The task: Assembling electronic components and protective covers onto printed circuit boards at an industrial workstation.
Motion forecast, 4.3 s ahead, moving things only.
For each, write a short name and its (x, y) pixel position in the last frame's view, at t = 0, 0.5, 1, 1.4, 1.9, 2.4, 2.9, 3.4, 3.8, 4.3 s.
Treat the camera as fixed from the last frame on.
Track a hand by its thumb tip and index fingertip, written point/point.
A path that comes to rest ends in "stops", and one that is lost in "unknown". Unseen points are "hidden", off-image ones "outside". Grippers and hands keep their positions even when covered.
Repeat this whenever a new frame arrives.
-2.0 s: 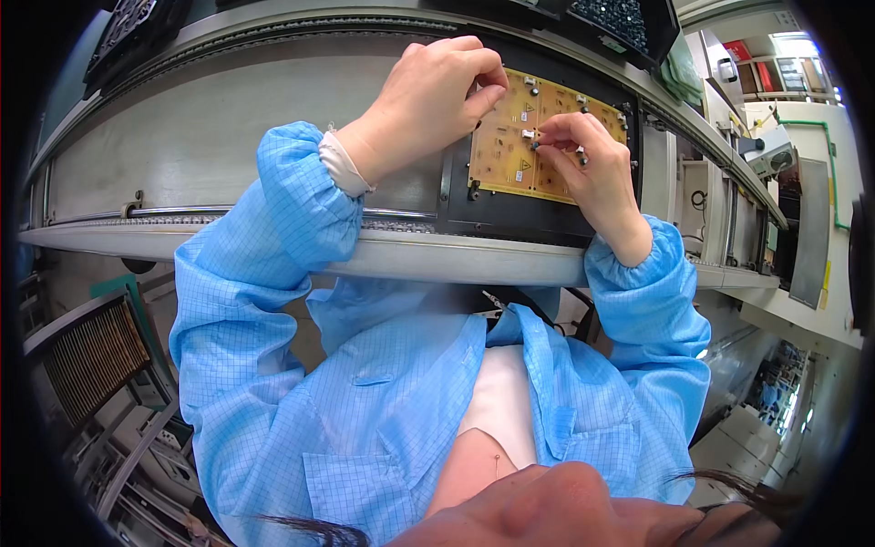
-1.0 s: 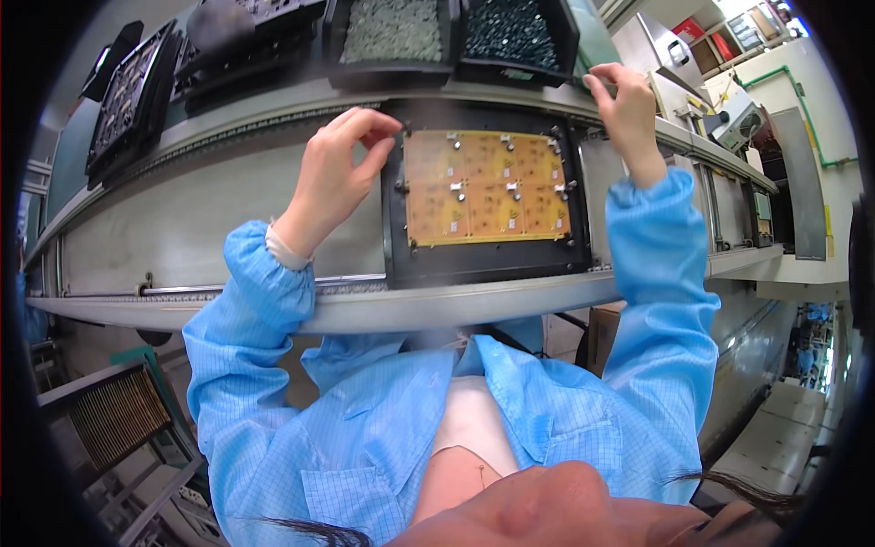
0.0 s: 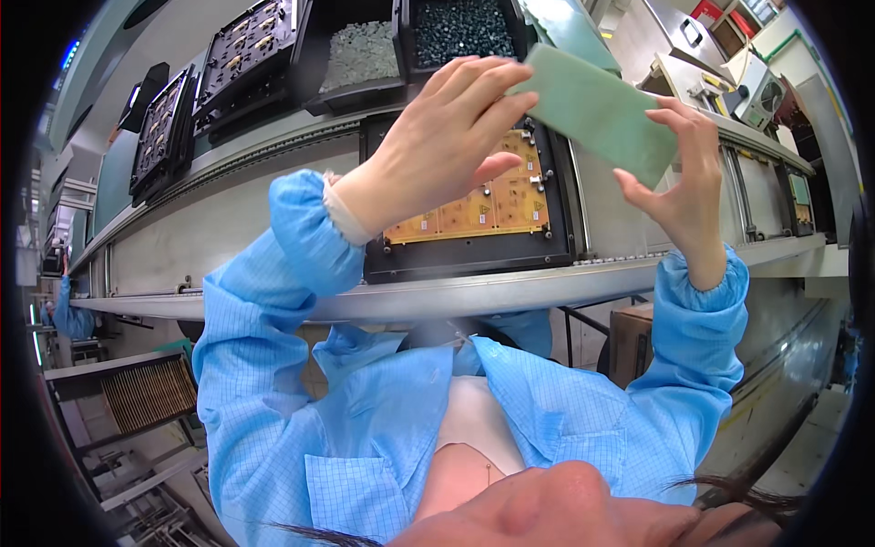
green cover plate: (596, 112) (489, 95) (497, 152) (501, 154) (490, 154) (454, 158) (457, 156) (542, 160) stops
black carrier tray with assembled board: (468, 198) (468, 198) (468, 198) (468, 198) (468, 198) (468, 198) (468, 198) (468, 198) (462, 185) (503, 195)
left hand: (507, 157)/(536, 102) (435, 141)/(463, 55) (445, 184)/(473, 117) (448, 188)/(473, 123) (447, 191)/(473, 125) (408, 197)/(430, 129) (407, 191)/(430, 129) (353, 159)/(350, 150) (387, 192)/(392, 177) (476, 212)/(494, 182)
right hand: (637, 163)/(657, 109) (564, 139)/(600, 75) (548, 162)/(554, 149) unknown

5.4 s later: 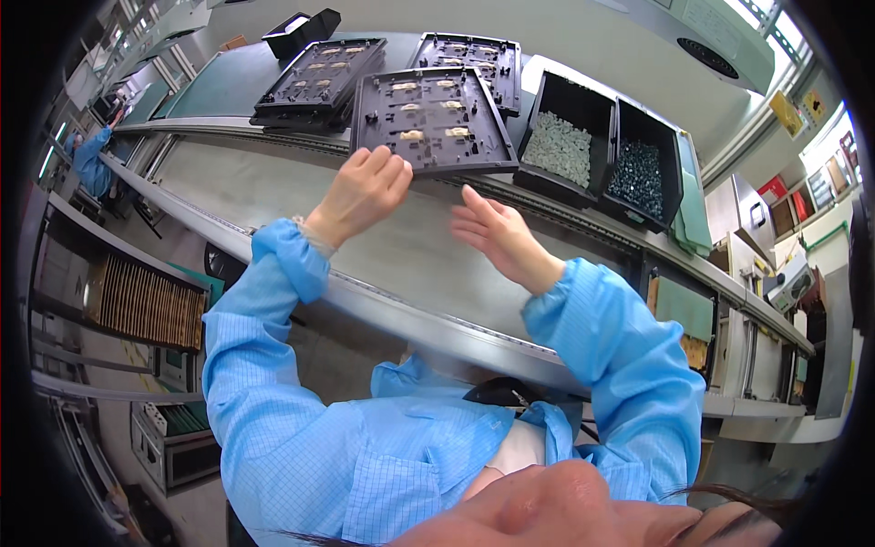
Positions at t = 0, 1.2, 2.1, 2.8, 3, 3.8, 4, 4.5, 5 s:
black carrier tray: (429, 120) (510, 275) (520, 253) (514, 279) (513, 277) (556, 256) (558, 250) (541, 285) (524, 285)
yellow circuit board panel: hidden hidden hidden hidden hidden hidden (103, 265) (180, 247) (534, 263)
left hand: (398, 177)/(403, 168) (432, 235)/(428, 237) (436, 225)/(443, 210) (445, 235)/(448, 236) (448, 235)/(449, 233) (103, 279)/(97, 279) (110, 271)/(110, 273) (212, 294)/(201, 269) (513, 346)/(549, 309)
right hand: (463, 194)/(458, 196) (585, 260)/(569, 266) (597, 247)/(590, 238) (581, 273)/(576, 274) (584, 270)/(580, 269) (618, 246)/(637, 222) (618, 247)/(631, 224) (591, 284)/(596, 253) (580, 306)/(567, 287)

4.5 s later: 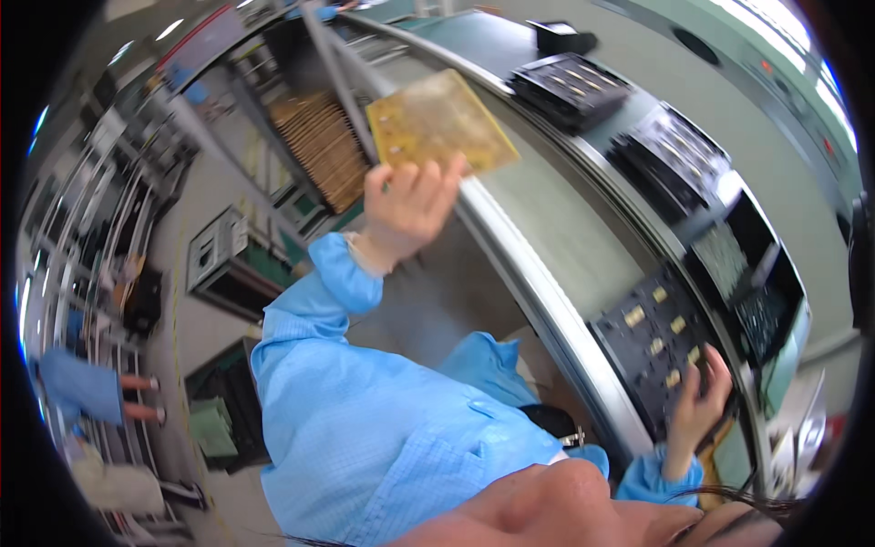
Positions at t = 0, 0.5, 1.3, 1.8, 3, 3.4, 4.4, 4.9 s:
yellow circuit board panel: (440, 127) (683, 323) (644, 317) (647, 332) (654, 337) stops
left hand: (437, 179)/(450, 155) (628, 372)/(671, 358) (671, 295)/(672, 285) (653, 307)/(670, 294) (612, 292)/(616, 284) (613, 290)/(613, 281) (611, 286)/(617, 287) (618, 293)/(624, 286)
right hand: (695, 367)/(710, 346) (684, 374)/(681, 357) (709, 369)/(711, 357) (674, 376)/(684, 367) (676, 398)/(682, 393) (675, 389)/(681, 387) (653, 383)/(654, 354) (665, 395)/(665, 362)

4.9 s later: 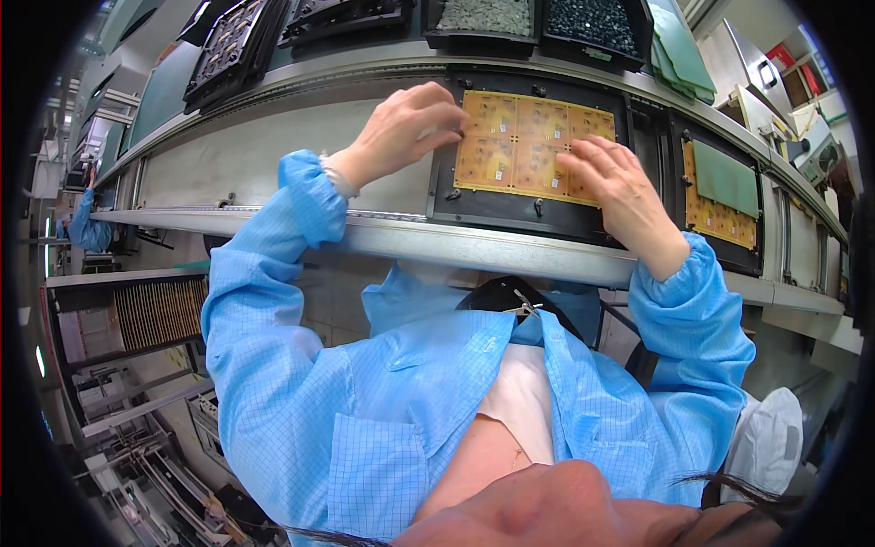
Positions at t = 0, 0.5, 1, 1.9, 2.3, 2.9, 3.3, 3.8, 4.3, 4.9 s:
yellow circuit board panel: (535, 148) (512, 140) stops
left hand: (456, 142)/(455, 130) (436, 189)/(439, 185) (415, 187)/(423, 182) (510, 201)/(503, 174) (511, 199)/(493, 191) (470, 85)/(467, 76) (502, 86)/(502, 83) (509, 87)/(507, 89) (512, 85)/(499, 77) (470, 15)/(471, 13)
right hand: (605, 184)/(573, 155) (622, 227)/(629, 217) (594, 207)/(599, 208) (582, 195)/(586, 184) (621, 199)/(623, 169) (588, 156)/(570, 129) (577, 167)/(567, 143) (579, 168)/(569, 142) (590, 165)/(572, 139) (624, 126)/(605, 88)

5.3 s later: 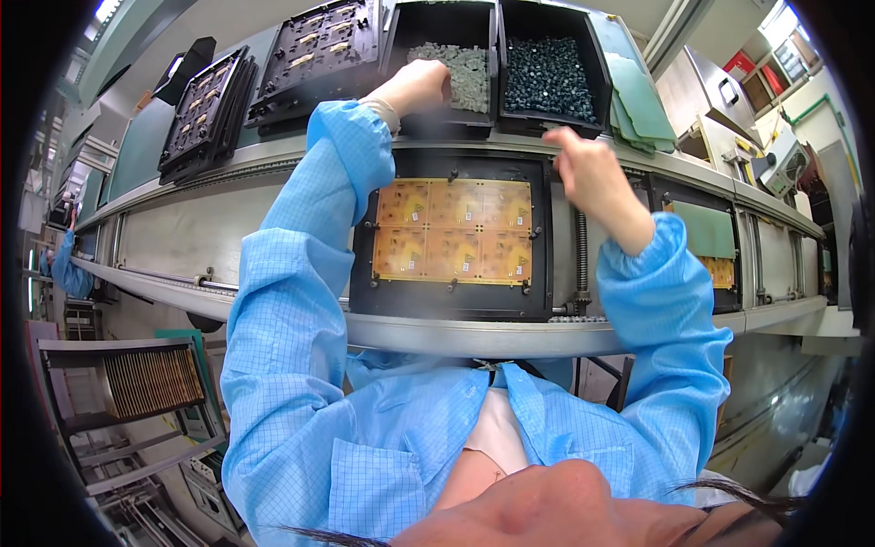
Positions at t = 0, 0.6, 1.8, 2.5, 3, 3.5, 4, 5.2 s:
small black capacitor: hidden hidden hidden (572, 185) (568, 184) (565, 186) (563, 186) (574, 210)
left hand: (439, 100)/(443, 96) (433, 94)/(445, 87) (536, 187)/(532, 182) (526, 184)/(528, 175) (534, 182)/(536, 175) (533, 180)/(536, 175) (532, 185)/(536, 180) (447, 105)/(445, 96)
right hand: (566, 156)/(552, 138) (545, 96)/(542, 94) (567, 131)/(558, 123) (570, 179)/(562, 168) (567, 179)/(559, 168) (563, 179)/(556, 169) (562, 179)/(555, 168) (584, 208)/(572, 198)

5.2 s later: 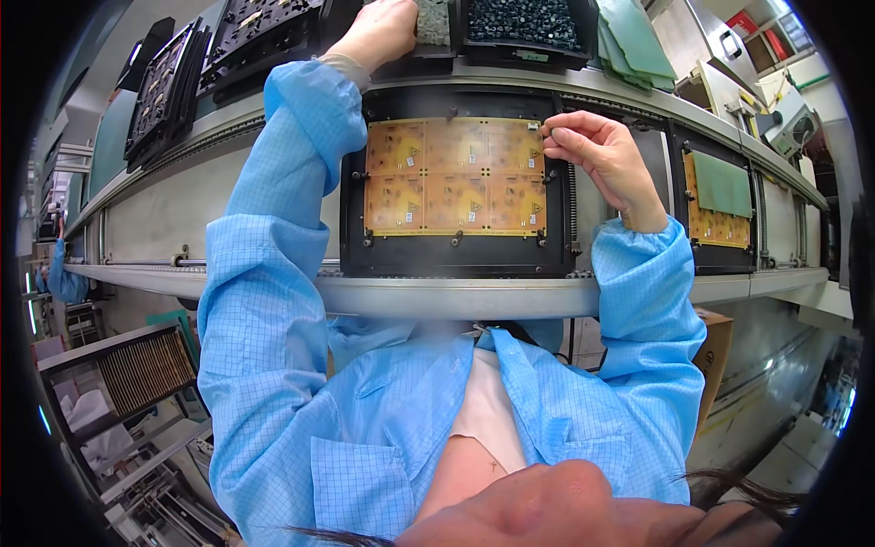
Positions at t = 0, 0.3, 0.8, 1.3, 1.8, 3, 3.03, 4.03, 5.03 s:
left hand: (402, 35)/(401, 27) (410, 31)/(411, 23) (433, 109)/(443, 101) (432, 112)/(440, 106) (435, 115)/(444, 110) (449, 132)/(463, 132) (449, 134)/(463, 133) (500, 155)/(505, 147) (510, 160)/(504, 152)
right hand: (560, 133)/(546, 123) (562, 133)/(551, 119) (562, 141)/(558, 111) (568, 139)/(566, 106) (571, 134)/(554, 105) (531, 24)/(533, 16) (533, 25)/(534, 19) (553, 137)/(542, 147) (568, 137)/(550, 136)

